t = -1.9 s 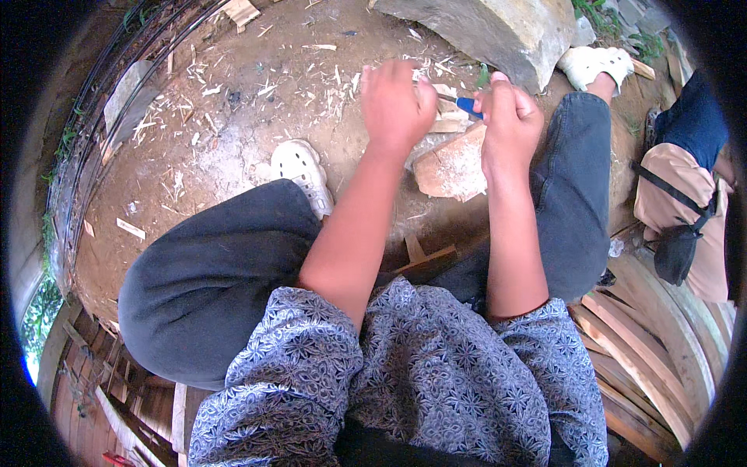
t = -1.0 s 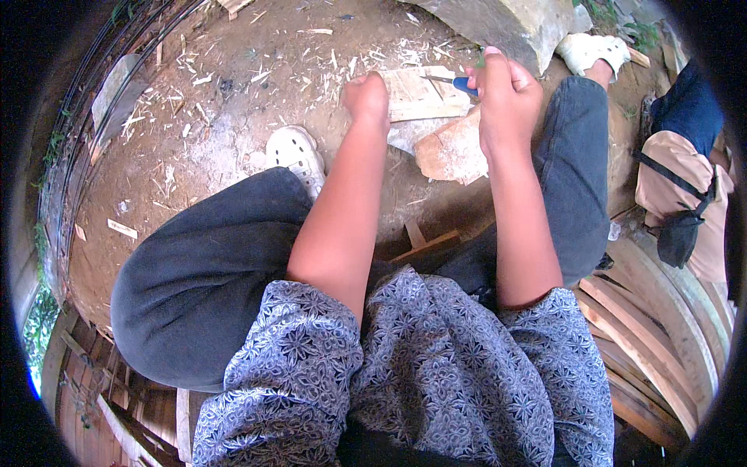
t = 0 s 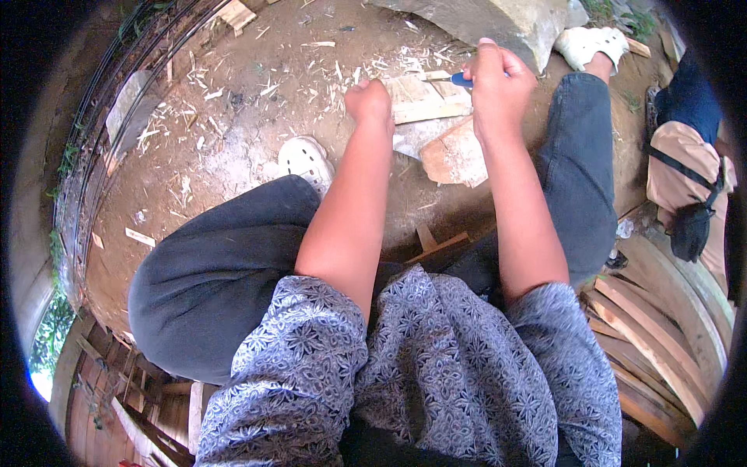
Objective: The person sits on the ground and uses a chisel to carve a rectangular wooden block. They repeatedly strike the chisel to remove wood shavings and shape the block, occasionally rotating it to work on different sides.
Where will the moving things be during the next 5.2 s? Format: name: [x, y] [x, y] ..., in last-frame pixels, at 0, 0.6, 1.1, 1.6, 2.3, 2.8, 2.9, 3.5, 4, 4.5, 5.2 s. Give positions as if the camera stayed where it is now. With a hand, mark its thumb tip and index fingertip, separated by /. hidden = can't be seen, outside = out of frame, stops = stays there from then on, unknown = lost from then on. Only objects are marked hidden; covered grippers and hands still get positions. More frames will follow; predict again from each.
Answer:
blue-handled chisel: [455, 79] [457, 92] [441, 86] [452, 87] [446, 84] [454, 88] [446, 86] [462, 91] [459, 88] [454, 93] [461, 90]
right hand: [484, 46]/[469, 72] [475, 60]/[466, 84] [468, 55]/[455, 83] [480, 59]/[466, 84] [470, 54]/[463, 79] [475, 53]/[463, 74] [469, 57]/[458, 78] [489, 55]/[478, 84] [484, 58]/[473, 84] [479, 64]/[468, 90] [488, 54]/[478, 79]

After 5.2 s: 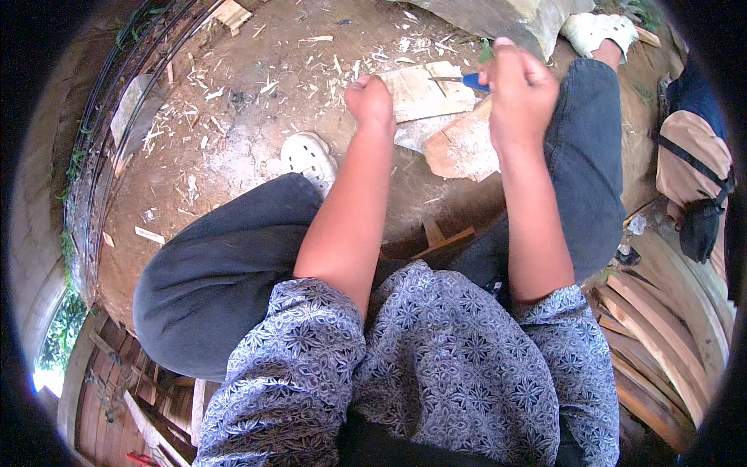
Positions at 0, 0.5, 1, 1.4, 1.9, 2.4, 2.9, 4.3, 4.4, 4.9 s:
blue-handled chisel: [465, 79] [458, 75] [465, 83] [467, 78] [464, 75] [472, 78] [472, 75] [514, 104] [530, 101] [588, 115]
rectangular block of nailed wooden planks: [420, 92] [422, 92] [419, 93] [418, 93] [449, 92] [423, 96] [422, 93] [409, 60] [425, 47] [551, 56]
left hand: [376, 80]/[379, 79] [379, 79]/[384, 80] [375, 83]/[381, 84] [375, 81]/[382, 84] [442, 82]/[434, 54] [493, 83]/[485, 82] [494, 79]/[485, 81] [402, 57]/[354, 44] [404, 38]/[356, 16] outside
right hand: [493, 42]/[483, 68] [479, 44]/[472, 69] [485, 47]/[476, 78] [501, 40]/[491, 72] [494, 38]/[486, 69] [498, 42]/[487, 70] [499, 39]/[493, 69] [570, 109]/[551, 96] [596, 115]/[574, 97] [631, 144]/[611, 124]

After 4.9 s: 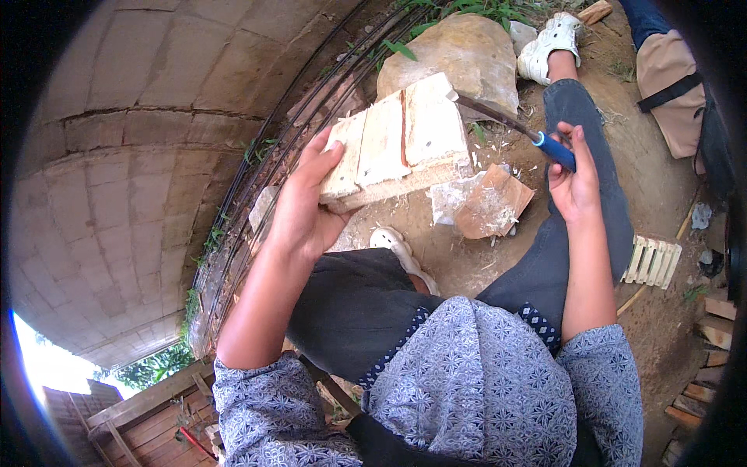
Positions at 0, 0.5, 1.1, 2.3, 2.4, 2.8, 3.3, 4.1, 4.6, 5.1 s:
blue-handled chisel: [532, 137] [526, 126] [489, 138] [491, 148] [486, 152] [475, 153] [501, 134] [480, 151] [506, 138] [496, 143]
rectangular block of nailed wooden planks: [394, 142] [420, 141] [437, 200] [434, 208] [434, 209] [432, 214] [429, 215] [425, 217] [424, 173] [424, 181]
left hand: [337, 141]/[345, 125] [354, 138]/[358, 129] [381, 165]/[406, 184] [421, 208]/[397, 160] [423, 209]/[398, 159] [427, 214]/[400, 159] [412, 215]/[403, 161] [379, 163]/[382, 149] [405, 192]/[390, 156] [403, 188]/[396, 160]
right hand: [578, 130]/[558, 128] [524, 169]/[513, 154] [502, 183]/[486, 168] [466, 206]/[481, 176] [463, 208]/[477, 180] [455, 205]/[465, 183] [480, 173]/[493, 161] [465, 208]/[474, 191] [474, 184]/[489, 175] [473, 190]/[481, 181]

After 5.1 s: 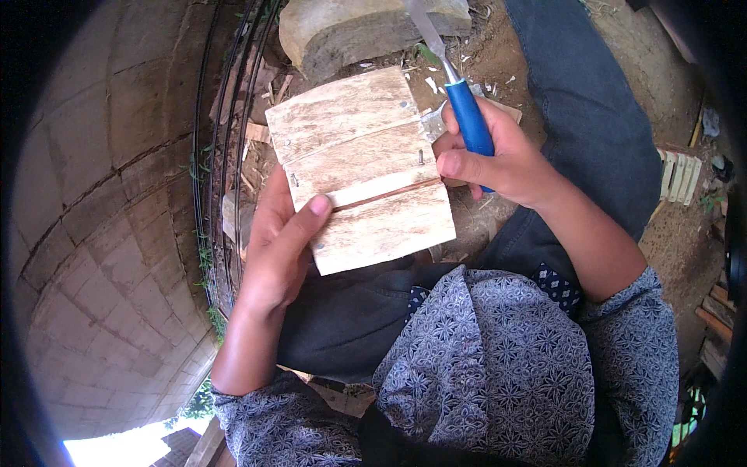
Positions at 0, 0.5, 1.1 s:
blue-handled chisel: [452, 75] [413, 70] [406, 97]
rectangular block of nailed wooden planks: [360, 169] [364, 161] [362, 154]
left hand: [330, 198]/[317, 146] [321, 197]/[292, 148] [355, 192]/[307, 128]
right hand: [434, 165]/[445, 132] [404, 154]/[423, 126] [398, 159]/[409, 137]

